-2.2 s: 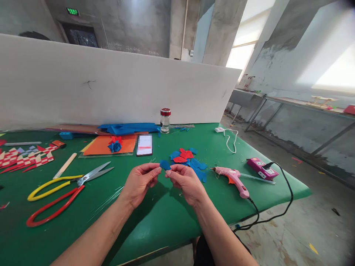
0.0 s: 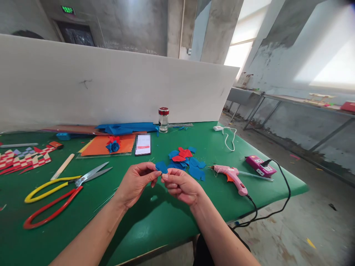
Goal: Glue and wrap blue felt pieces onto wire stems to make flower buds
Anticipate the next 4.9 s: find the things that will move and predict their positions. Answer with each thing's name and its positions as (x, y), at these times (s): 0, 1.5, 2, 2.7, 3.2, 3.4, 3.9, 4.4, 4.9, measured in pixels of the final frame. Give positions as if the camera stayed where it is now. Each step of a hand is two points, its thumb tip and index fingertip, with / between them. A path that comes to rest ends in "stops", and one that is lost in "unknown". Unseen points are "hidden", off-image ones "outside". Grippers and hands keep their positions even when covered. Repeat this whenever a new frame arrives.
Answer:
blue felt bud on wire stem: (162, 168) (164, 166) (162, 168) (158, 164) (162, 169) (161, 174) (164, 167) (158, 165) (160, 159)
left hand: (164, 174)/(158, 174) (159, 169)/(157, 163) (163, 173)/(162, 175) (161, 169)/(156, 170) (157, 168)/(161, 162) (160, 172)/(159, 172) (157, 168)/(159, 160) (159, 169)/(155, 168) (156, 165)/(155, 160)
right hand: (163, 177)/(168, 177) (168, 174)/(170, 177) (165, 177)/(168, 178) (161, 172)/(164, 170) (165, 173)/(166, 172) (162, 177)/(164, 177) (167, 175)/(169, 175) (160, 175)/(162, 175) (161, 170)/(161, 174)

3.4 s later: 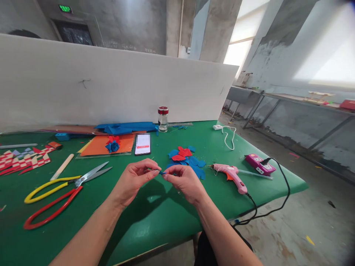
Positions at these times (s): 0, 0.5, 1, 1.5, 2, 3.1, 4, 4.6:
blue felt bud on wire stem: (161, 173) (164, 166) (158, 165) (160, 159) (155, 161) (156, 167) (160, 165) (160, 166)
left hand: (160, 172)/(159, 172) (157, 167)/(159, 159) (159, 169)/(155, 167) (156, 164)/(155, 160) (160, 166)/(156, 167) (160, 168)/(155, 168) (159, 167)/(158, 162) (148, 159)/(149, 160)
right hand: (162, 177)/(164, 176) (167, 174)/(169, 174) (160, 174)/(162, 174) (161, 169)/(161, 174) (159, 170)/(159, 175) (157, 176)/(158, 173) (162, 170)/(164, 172) (163, 171)/(166, 173)

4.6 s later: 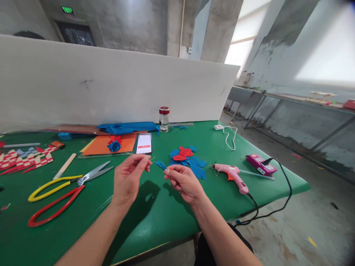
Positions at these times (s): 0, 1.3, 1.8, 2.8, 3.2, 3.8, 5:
blue felt bud on wire stem: (161, 166) (159, 165) (158, 163) (159, 160) (156, 161) (161, 168) (169, 170)
left hand: (150, 159)/(150, 159) (162, 169)/(158, 170) (163, 167)/(156, 170) (159, 164)/(158, 158) (163, 167)/(160, 169) (165, 172)/(162, 179) (170, 177)/(164, 182)
right hand: (164, 170)/(167, 172) (163, 173)/(163, 174) (160, 169)/(162, 171) (160, 167)/(161, 170) (158, 170)/(159, 173) (169, 161)/(160, 168) (168, 163)/(170, 165)

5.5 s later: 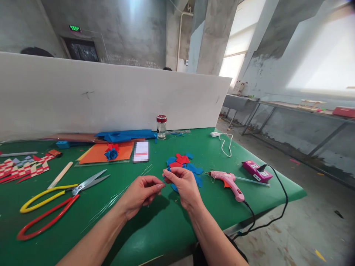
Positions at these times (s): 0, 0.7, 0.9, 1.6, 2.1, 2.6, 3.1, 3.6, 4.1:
left hand: (166, 184)/(163, 189) (166, 182)/(160, 187) (167, 182)/(162, 188) (164, 179)/(160, 182) (166, 180)/(161, 184) (168, 181)/(164, 186) (168, 181)/(163, 186) (163, 179)/(161, 183) (165, 181)/(163, 185)
right hand: (164, 171)/(165, 173) (165, 169)/(162, 171) (163, 171)/(164, 172) (172, 163)/(161, 168) (162, 174)/(162, 175) (162, 173)/(161, 177) (162, 172)/(161, 174) (160, 176)/(161, 168) (163, 174)/(164, 169)

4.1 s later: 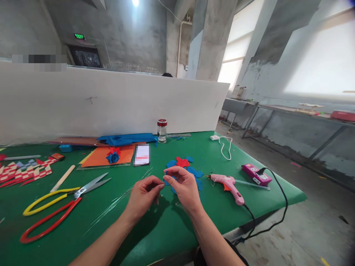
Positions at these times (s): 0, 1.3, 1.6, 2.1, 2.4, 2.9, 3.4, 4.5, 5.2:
right hand: (164, 176)/(165, 171) (160, 181)/(160, 179) (163, 177)/(165, 178) (161, 180)/(163, 174) (168, 170)/(167, 172) (162, 176)/(162, 173) (164, 174)/(165, 176) (164, 174)/(165, 173) (165, 174)/(167, 177)

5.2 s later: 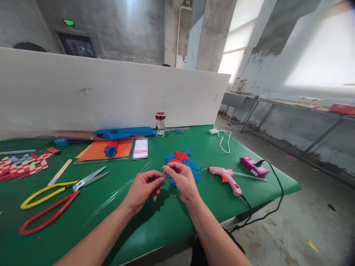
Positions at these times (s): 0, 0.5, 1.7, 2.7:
left hand: (168, 178)/(166, 178) (168, 178)/(165, 179) (169, 181)/(165, 184) (163, 182)/(165, 188)
right hand: (163, 167)/(165, 170) (164, 166)/(165, 169) (173, 158)/(168, 166) (217, 156)/(218, 160)

